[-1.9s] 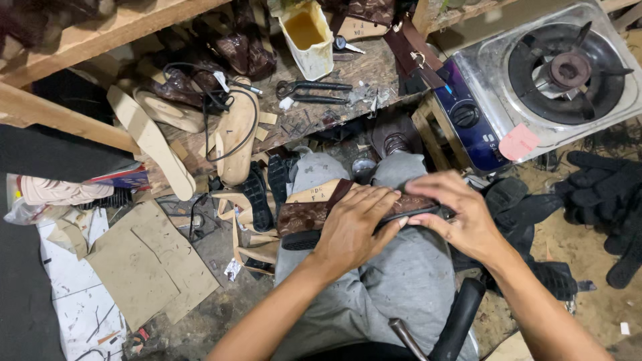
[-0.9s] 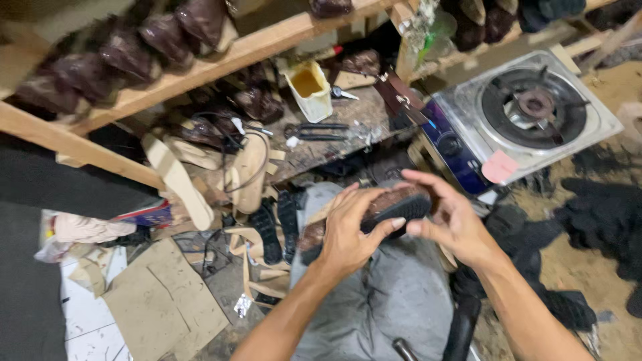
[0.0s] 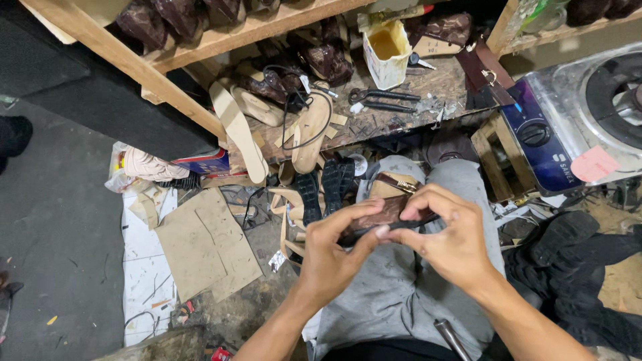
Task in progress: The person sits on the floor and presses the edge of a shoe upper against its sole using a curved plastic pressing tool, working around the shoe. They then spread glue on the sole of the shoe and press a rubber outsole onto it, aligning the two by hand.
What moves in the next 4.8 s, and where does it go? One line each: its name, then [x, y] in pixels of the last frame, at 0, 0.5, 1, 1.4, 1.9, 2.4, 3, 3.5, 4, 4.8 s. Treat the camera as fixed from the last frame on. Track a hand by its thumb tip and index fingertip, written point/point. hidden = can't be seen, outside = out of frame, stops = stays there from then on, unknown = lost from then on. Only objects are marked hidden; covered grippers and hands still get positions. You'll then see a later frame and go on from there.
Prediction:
brown lace-patterned shoe on a wooden last with black sole: [386, 211] [376, 209] [399, 206] [398, 203] [401, 202] [392, 207] [399, 197] [415, 219] [435, 215] [436, 220]
left hand: [383, 231]/[378, 205] [367, 231]/[358, 206] [380, 241]/[371, 207] [388, 226]/[378, 199] [389, 223]/[390, 185] [430, 225]/[425, 190] [435, 209]/[427, 184] [386, 256]/[379, 207] [420, 229]/[425, 202] [398, 177]/[404, 156]
right hand: [389, 235]/[409, 220] [380, 229]/[399, 210] [405, 235]/[412, 219] [406, 226]/[413, 214] [423, 230]/[433, 194] [447, 222]/[455, 204] [443, 210]/[449, 173] [448, 249]/[456, 194] [466, 244]/[472, 178] [455, 264]/[460, 223]

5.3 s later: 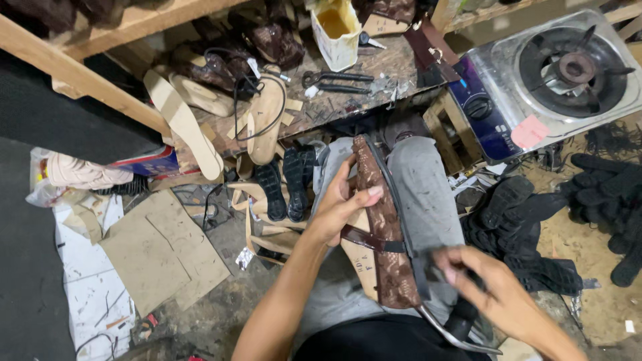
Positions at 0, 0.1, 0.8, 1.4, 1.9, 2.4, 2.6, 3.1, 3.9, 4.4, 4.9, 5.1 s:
brown lace-patterned shoe on a wooden last with black sole: [383, 226] [381, 229] [385, 273] [393, 273] [391, 256] [392, 250] [391, 247] [393, 245] [395, 267] [416, 177] [404, 206] [401, 213]
cobbler's hammer with curved metal head and black handle: [456, 329] [460, 330] [491, 284] [483, 263] [477, 248] [485, 242] [483, 239] [492, 221] [469, 186] [525, 225] [546, 312] [529, 297]
left hand: [376, 191]/[364, 153] [371, 197]/[360, 158] [393, 184]/[399, 194] [389, 179]/[415, 208] [383, 175]/[412, 203] [387, 178]/[415, 207] [386, 178]/[417, 206] [389, 178]/[417, 208] [391, 180]/[416, 201] [447, 117]/[476, 149] [459, 159]/[471, 201] [458, 181]/[466, 218]
right hand: [449, 274]/[440, 261] [475, 325]/[454, 313] [466, 282]/[454, 265] [444, 265]/[435, 250] [452, 254]/[448, 246] [454, 241]/[450, 237] [444, 239]/[444, 233] [447, 233]/[446, 222] [435, 208]/[431, 198] [506, 228]/[495, 202] [494, 296]/[498, 274] [508, 293]/[499, 265]

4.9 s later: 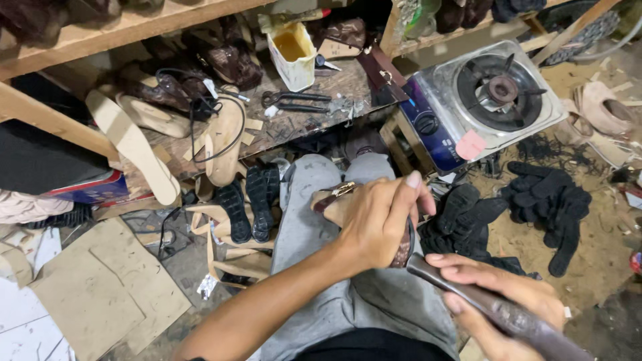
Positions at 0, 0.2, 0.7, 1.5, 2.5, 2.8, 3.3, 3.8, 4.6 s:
brown lace-patterned shoe on a wooden last with black sole: [366, 221] [364, 227] [360, 228] [355, 229] [364, 239] [365, 240] [367, 243] [366, 250] [371, 254]
cobbler's hammer with curved metal head and black handle: [499, 310] [483, 297] [498, 331] [515, 296] outside [496, 347] [494, 323] [477, 302] [474, 298]
left hand: [412, 174]/[426, 212] [413, 194]/[423, 228] [413, 212]/[418, 242] [400, 226]/[417, 243] [373, 253]/[348, 240] [378, 260]/[352, 248] [382, 263]/[358, 247] [384, 272]/[354, 258] [388, 289]/[356, 275]
right hand: [453, 300]/[455, 279] [465, 295]/[455, 269] [461, 311]/[461, 289] [459, 304]/[447, 277] [447, 352]/[447, 330] [451, 338]/[450, 317] [449, 319]/[449, 302] [439, 311]/[433, 291] [438, 301]/[437, 289]

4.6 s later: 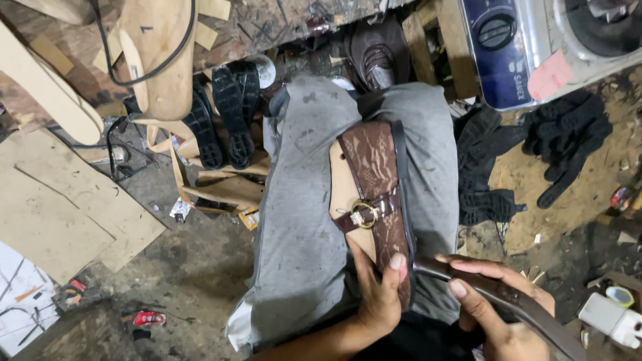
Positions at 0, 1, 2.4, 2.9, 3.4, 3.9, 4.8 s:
brown lace-patterned shoe on a wooden last with black sole: [377, 209] [386, 220] [384, 250] [388, 240] [386, 259] [387, 242] [389, 231]
cobbler's hammer with curved metal head and black handle: [502, 293] [510, 250] [490, 267] [502, 252] [479, 250] [502, 245] [506, 238]
left hand: [396, 259]/[355, 225] [408, 273]/[354, 231] [395, 188]/[394, 174] [399, 186]/[398, 172] [401, 196]/[423, 185] [407, 171]/[419, 187] [411, 174]/[424, 191]
right hand: [456, 288]/[455, 270] [452, 248]/[455, 224] [446, 262]/[443, 243] [444, 254]/[443, 229] [462, 252]/[450, 233] [459, 243]/[453, 226] [480, 243]/[468, 232]

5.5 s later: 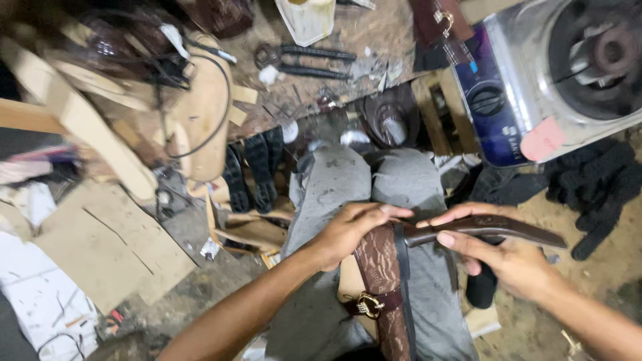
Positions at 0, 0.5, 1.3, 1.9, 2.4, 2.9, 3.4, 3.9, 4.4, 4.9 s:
brown lace-patterned shoe on a wooden last with black sole: [381, 291] [420, 326] [399, 277] [392, 273] [374, 277] [379, 253] [380, 253] [383, 254] [380, 253] [376, 270]
cobbler's hammer with curved metal head and black handle: [483, 227] [518, 303] [508, 324] [547, 316] [484, 336] [490, 356] [493, 343] [488, 321] [474, 269] [472, 316]
left hand: [388, 212]/[408, 219] [430, 314]/[491, 292] [418, 333]/[442, 328] [412, 335]/[446, 322] [358, 283]/[369, 272] [377, 285]/[372, 263] [382, 293]/[375, 273] [385, 298]/[378, 277] [383, 290]/[378, 271] [379, 303]/[374, 282]
right hand: [446, 240]/[435, 227] [511, 306]/[491, 278] [485, 309]/[475, 287] [496, 331]/[486, 312] [476, 345]/[458, 326] [453, 351]/[448, 337] [448, 340]/[446, 325] [448, 319]/[445, 305] [424, 292]/[421, 280] [445, 312]/[437, 300]

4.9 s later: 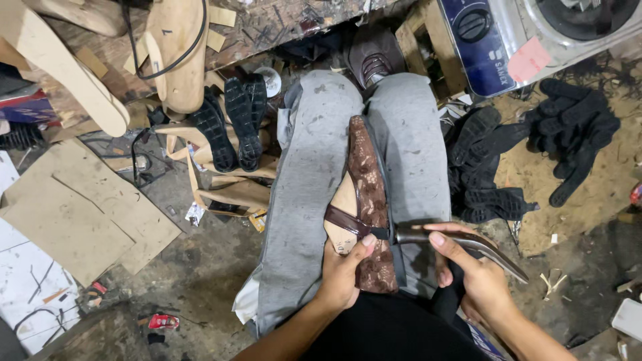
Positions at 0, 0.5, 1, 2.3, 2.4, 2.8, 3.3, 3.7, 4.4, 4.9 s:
brown lace-patterned shoe on a wooden last with black sole: [367, 209] [371, 203] [373, 206] [380, 213] [379, 210] [376, 210] [377, 236] [373, 247] stops
cobbler's hammer with curved metal head and black handle: [461, 241] [461, 228] [464, 227] [474, 172] [470, 163] [460, 128] [461, 188] [470, 293] [457, 306] [465, 254]
left hand: [370, 239]/[366, 222] [374, 239]/[365, 212] [373, 242]/[367, 220] [381, 244]/[375, 228] [378, 245]/[372, 221] [379, 242]/[369, 221] [357, 259]/[351, 203] [375, 238]/[355, 194] [375, 238]/[378, 217] [366, 233]/[371, 222]
right hand: [436, 240]/[427, 232] [429, 217]/[427, 212] [424, 219]/[426, 207] [424, 174]/[423, 157] [421, 168]/[422, 150] [402, 139]/[403, 123] [456, 174]/[431, 173] [429, 283]/[431, 262] [422, 291]/[419, 276] [430, 256]/[423, 248]

